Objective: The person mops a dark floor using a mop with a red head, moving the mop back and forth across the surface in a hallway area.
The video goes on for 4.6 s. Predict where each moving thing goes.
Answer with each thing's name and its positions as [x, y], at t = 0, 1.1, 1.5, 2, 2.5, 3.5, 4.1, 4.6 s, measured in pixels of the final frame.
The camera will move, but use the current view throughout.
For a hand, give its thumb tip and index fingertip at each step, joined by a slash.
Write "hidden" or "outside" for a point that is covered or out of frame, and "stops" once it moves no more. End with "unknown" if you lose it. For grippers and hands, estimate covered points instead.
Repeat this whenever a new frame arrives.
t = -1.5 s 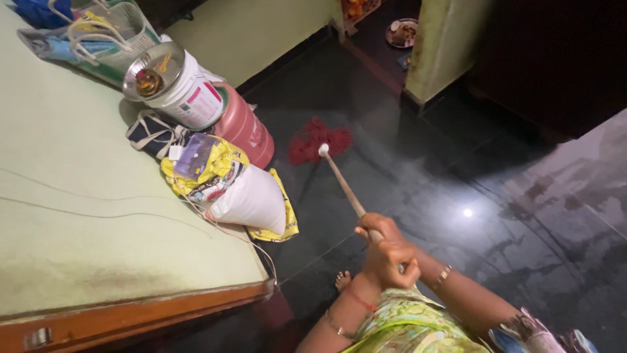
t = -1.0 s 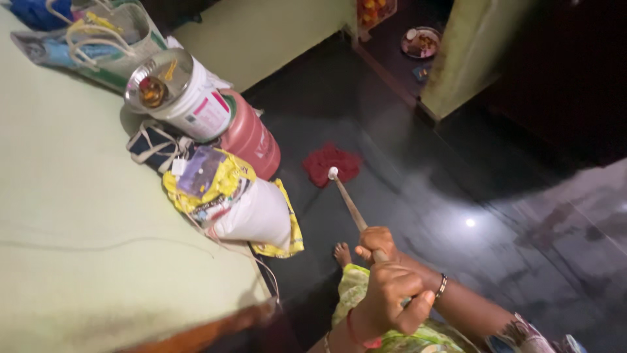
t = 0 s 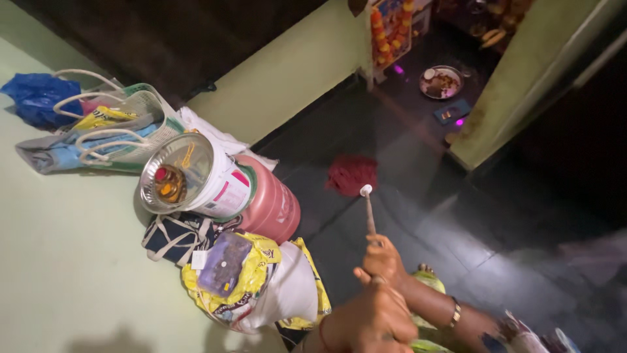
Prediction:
red string mop with wooden handle: [369, 215] [384, 222] [349, 253] [371, 305] [556, 352] outside outside outside
left hand: [396, 352]/[382, 334] [363, 348]/[353, 329] outside outside outside outside outside outside
right hand: [353, 266]/[373, 273] [366, 270]/[369, 260] [335, 274]/[344, 270] [340, 320]/[347, 313] [487, 333]/[490, 332] outside outside outside

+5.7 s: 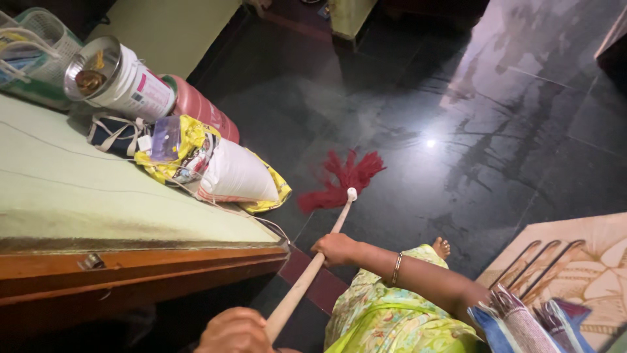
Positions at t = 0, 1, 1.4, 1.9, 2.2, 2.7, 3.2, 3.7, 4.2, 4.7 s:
red string mop with wooden handle: [339, 225] [588, 188] [462, 182] [462, 146] [474, 78] [486, 28] [519, 8] outside outside outside
left hand: [261, 348]/[258, 345] [517, 219]/[498, 231] [451, 267]/[423, 254] [498, 206]/[475, 211] [514, 92]/[492, 110] [480, 58]/[472, 60] outside [545, 33]/[533, 36] outside outside
right hand: [324, 263]/[322, 257] [505, 205]/[517, 204] [397, 215]/[406, 214] [418, 185]/[424, 184] [434, 131]/[439, 124] [440, 84]/[452, 84] [450, 46]/[464, 55] [503, 53]/[510, 42] [558, 14]/[570, 18] outside

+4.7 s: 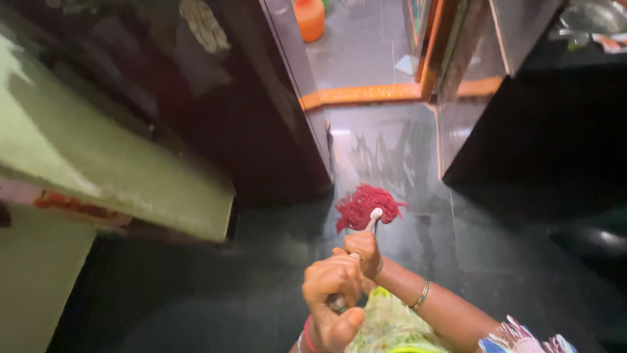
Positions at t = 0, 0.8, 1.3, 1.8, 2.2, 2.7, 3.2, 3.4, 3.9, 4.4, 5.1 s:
red string mop with wooden handle: [371, 225] [379, 120] [402, 92] [422, 106] [434, 84] [443, 118] [450, 178] [456, 190] [553, 199] [472, 185] [450, 221]
left hand: [359, 312]/[345, 302] [386, 182]/[370, 183] [387, 122]/[374, 130] [405, 143]/[391, 147] [412, 118]/[398, 129] [428, 129]/[411, 149] [361, 168]/[359, 185] [333, 183]/[336, 192] [473, 225]/[458, 236] [461, 242]/[437, 242] [438, 294]/[423, 293]
right hand: [339, 248]/[356, 252] [362, 168]/[374, 167] [373, 132]/[385, 134] [387, 151]/[399, 153] [393, 127]/[403, 129] [395, 161]/[407, 165] [390, 210]/[394, 208] [393, 216]/[394, 213] [483, 220]/[492, 221] [413, 213]/[421, 219] [388, 249]/[392, 247]

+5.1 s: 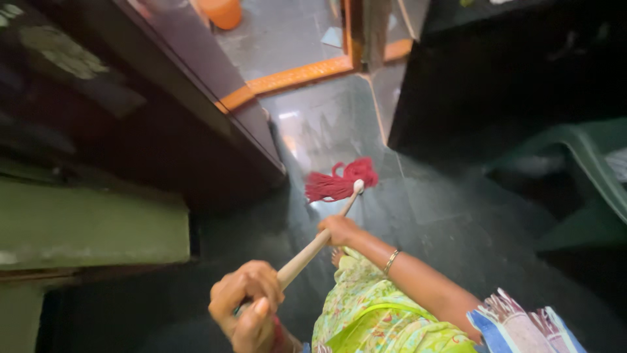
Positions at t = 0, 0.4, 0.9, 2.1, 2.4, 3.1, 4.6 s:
red string mop with wooden handle: [346, 207] [463, 231] [423, 269] [346, 284] [440, 286] [230, 299] outside
left hand: [263, 305]/[263, 305] [403, 297]/[390, 293] outside outside outside outside outside
right hand: [321, 240]/[326, 237] [418, 243]/[428, 248] [394, 271]/[402, 277] [332, 294]/[332, 288] [408, 280]/[419, 286] [253, 307]/[259, 304] outside

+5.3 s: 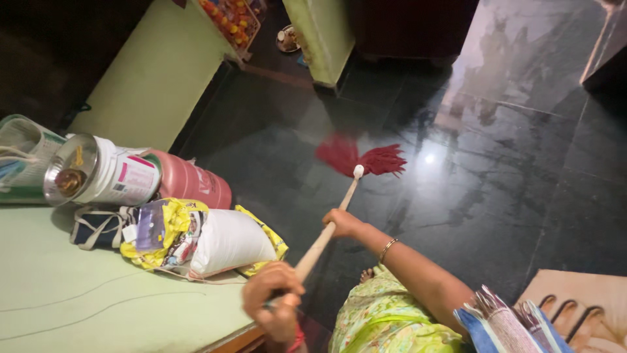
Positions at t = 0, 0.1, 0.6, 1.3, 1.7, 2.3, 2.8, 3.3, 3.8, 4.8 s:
red string mop with wooden handle: [346, 200] [353, 203] [522, 243] [429, 191] [310, 211] [324, 180] [448, 123] [548, 174] [424, 167] [420, 241]
left hand: [295, 295]/[291, 285] [271, 292]/[268, 280] [432, 229]/[433, 223] [396, 309]/[382, 296] [290, 328]/[286, 324] [303, 287]/[302, 282] [440, 206]/[433, 207] [465, 208]/[464, 212] [351, 256]/[356, 257] [330, 340]/[330, 332]
right hand: [326, 233]/[331, 228] [329, 236]/[331, 231] [471, 242]/[471, 240] [401, 209]/[409, 213] [304, 249]/[307, 244] [326, 223]/[322, 219] [422, 172]/[428, 168] [492, 189]/[501, 196] [400, 194]/[405, 199] [387, 260]/[389, 252]

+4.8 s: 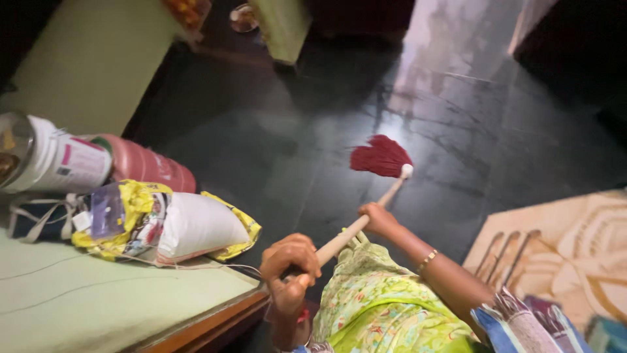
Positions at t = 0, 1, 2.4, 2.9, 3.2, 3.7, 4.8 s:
red string mop with wooden handle: [388, 195] [358, 213] [432, 259] [351, 197] [274, 180] [279, 181] [488, 151]
left hand: [304, 277]/[304, 271] outside [328, 261]/[331, 264] [257, 319]/[261, 298] [248, 311]/[237, 303] [201, 284]/[199, 286] [415, 175]/[409, 181]
right hand: [359, 225]/[361, 217] [344, 230]/[351, 228] [398, 257]/[401, 255] [336, 213]/[345, 218] [273, 215]/[279, 210] [273, 224]/[272, 218] [449, 167]/[453, 172]

